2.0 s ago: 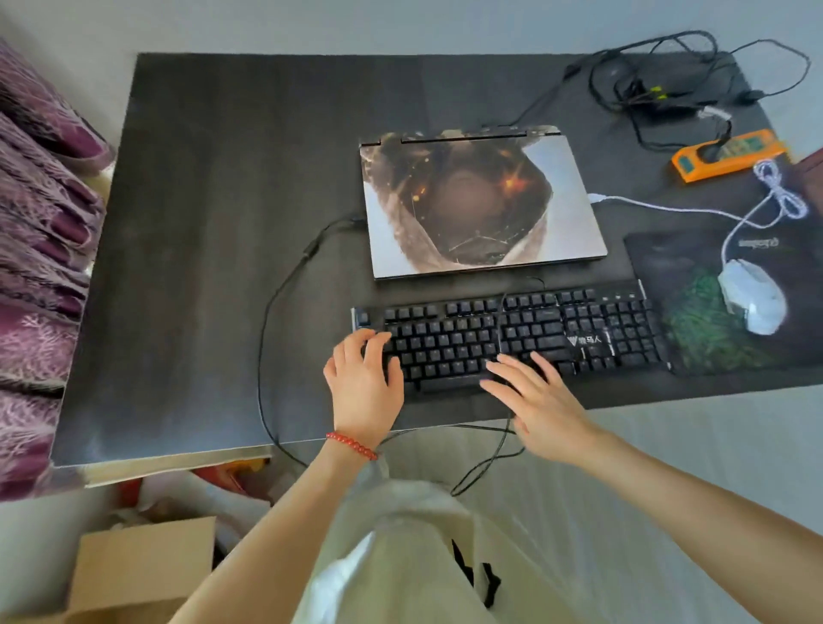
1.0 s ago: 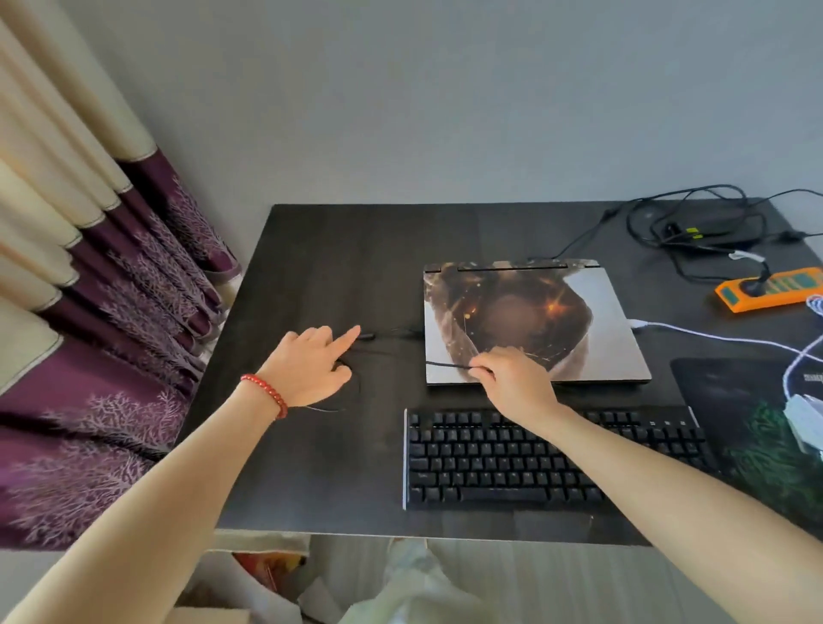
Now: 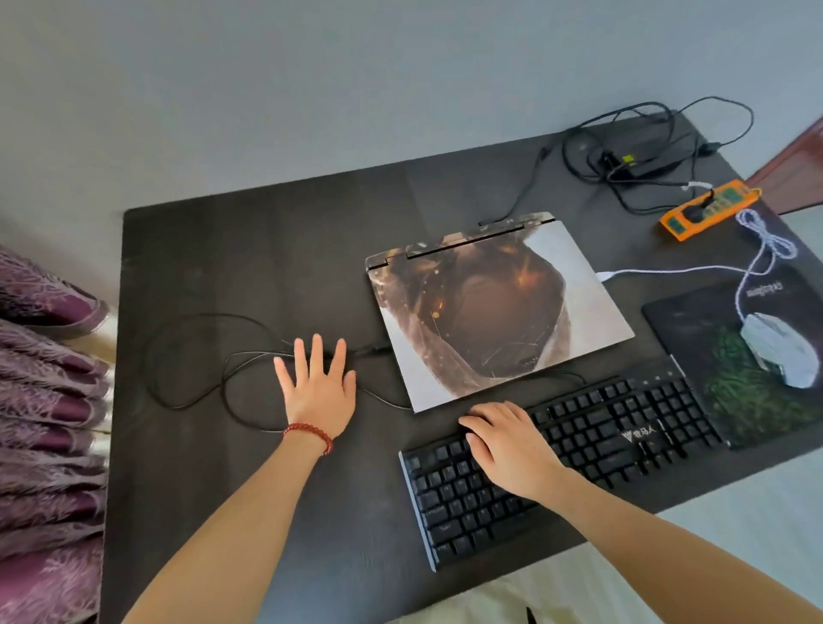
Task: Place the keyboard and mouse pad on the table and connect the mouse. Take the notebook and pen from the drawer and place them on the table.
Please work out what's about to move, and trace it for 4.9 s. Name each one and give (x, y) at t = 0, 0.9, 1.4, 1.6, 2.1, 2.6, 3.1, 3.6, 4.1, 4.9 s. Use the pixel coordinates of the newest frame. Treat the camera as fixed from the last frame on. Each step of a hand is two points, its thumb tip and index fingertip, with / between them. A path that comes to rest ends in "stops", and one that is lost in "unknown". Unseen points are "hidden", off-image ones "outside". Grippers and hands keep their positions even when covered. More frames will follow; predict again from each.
left hand: (349, 372)/(338, 339) outside unknown
right hand: (471, 437)/(463, 419) outside unknown

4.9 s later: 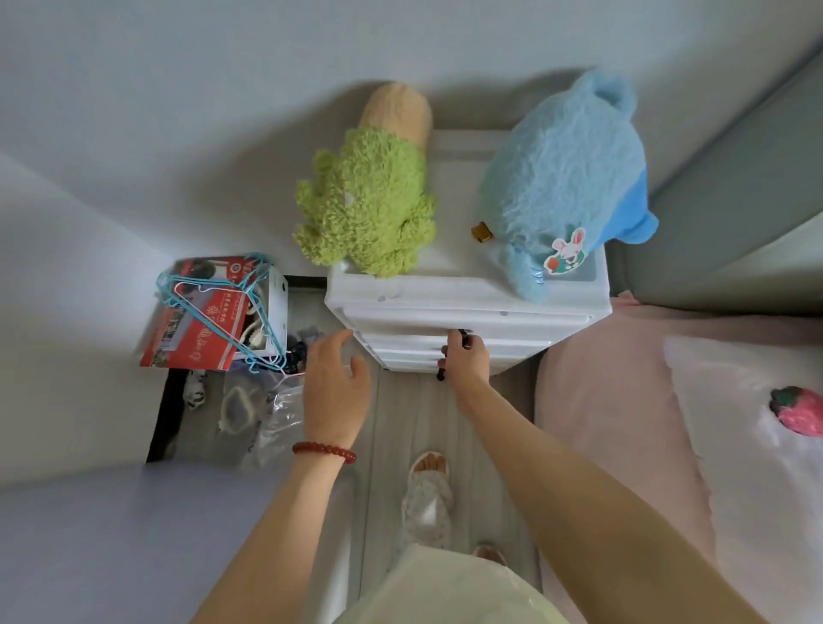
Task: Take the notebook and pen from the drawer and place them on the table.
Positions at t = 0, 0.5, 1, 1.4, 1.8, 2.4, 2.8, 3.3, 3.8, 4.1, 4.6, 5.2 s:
white plastic drawer with black knob: (463, 325) (463, 350) (464, 387) (462, 391) (464, 392) (473, 389) (473, 389) (473, 389) (473, 389) (473, 389) (462, 391) (457, 318)
purple illustrated notebook: hidden (427, 350) (427, 350) (420, 355) (436, 349) (478, 387) (454, 474) (407, 468) outside outside (413, 363) (279, 282)
black pen: hidden hidden hidden (490, 314) (490, 314) (490, 314) (462, 341) (472, 373) (434, 444) (420, 448) (340, 340) (302, 332)
left hand: (352, 353)/(350, 332) (406, 385)/(417, 354) (403, 450)/(409, 428) (412, 378)/(378, 352) (440, 382)/(369, 340) (390, 363)/(385, 382) (365, 408)/(361, 431) (352, 410)/(354, 415) (429, 431)/(433, 398) (435, 404)/(430, 398) (334, 359)/(323, 320) (306, 355)/(293, 321)
right hand: (451, 334)/(445, 344) (490, 413)/(486, 416) (490, 449)/(485, 445) (485, 416)/(479, 418) (516, 409)/(507, 407) (530, 402)/(517, 391) (497, 370)/(495, 326) (496, 372)/(494, 367) (472, 458)/(460, 443) (465, 463)/(451, 441) (495, 478)/(437, 442) (479, 347)/(442, 321)

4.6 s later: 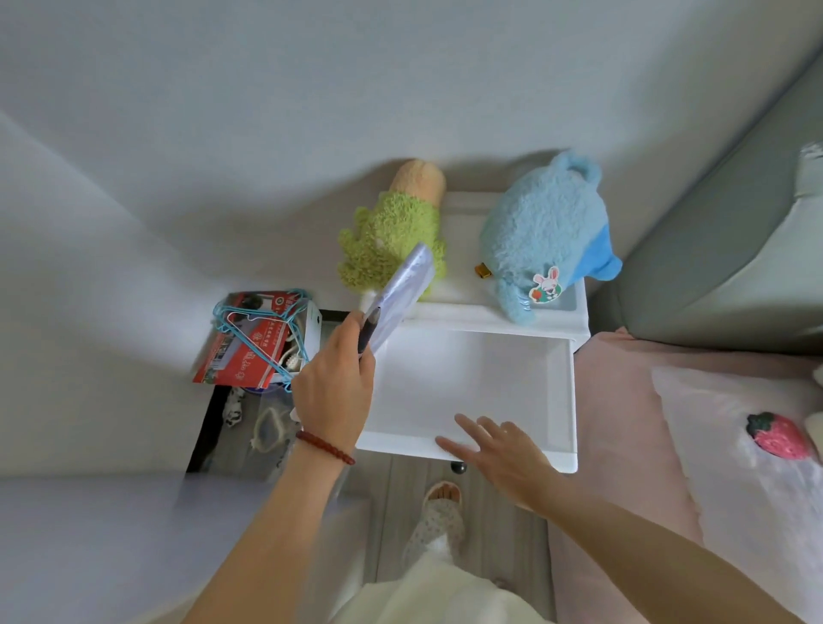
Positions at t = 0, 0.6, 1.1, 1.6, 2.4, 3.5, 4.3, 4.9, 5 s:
white plastic drawer with black knob: (463, 396) (458, 334) (436, 368) hidden hidden hidden hidden hidden hidden
purple illustrated notebook: (399, 296) (372, 302) (569, 347) hidden hidden hidden hidden hidden hidden
black pen: (368, 331) (342, 328) (522, 367) hidden hidden hidden hidden hidden hidden
left hand: (362, 352)/(356, 323) (341, 352)/(334, 327) (511, 368)/(508, 336) unknown
right hand: (489, 472)/(440, 437) (479, 362)/(449, 340) (603, 412)/(618, 383) unknown

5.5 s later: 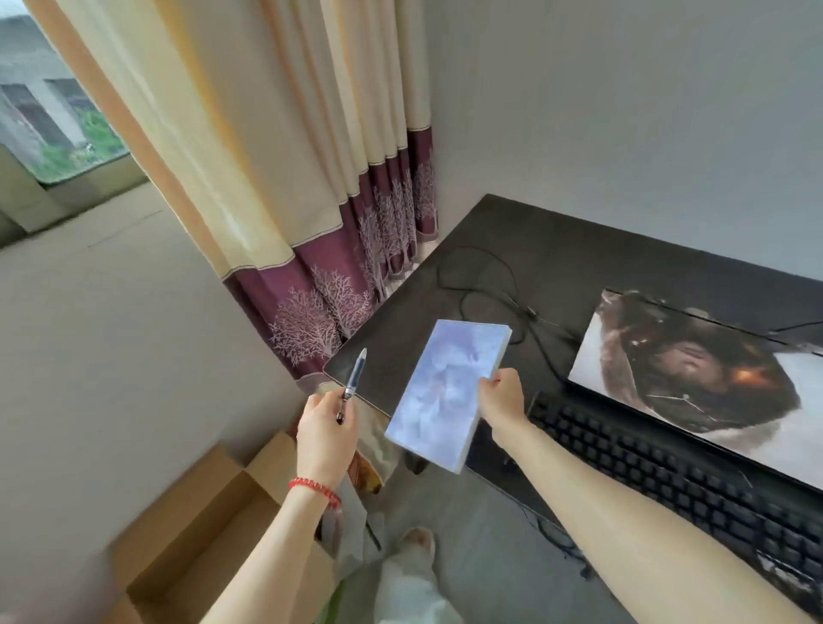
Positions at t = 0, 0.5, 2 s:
purple illustrated notebook: (446, 392) (413, 360) (412, 347)
black pen: (351, 383) (387, 342) (447, 369)
left hand: (349, 394)/(348, 387) (375, 349)/(377, 352) (420, 365)/(422, 334)
right hand: (485, 385)/(486, 385) (439, 369)/(446, 361) (446, 367)/(449, 356)

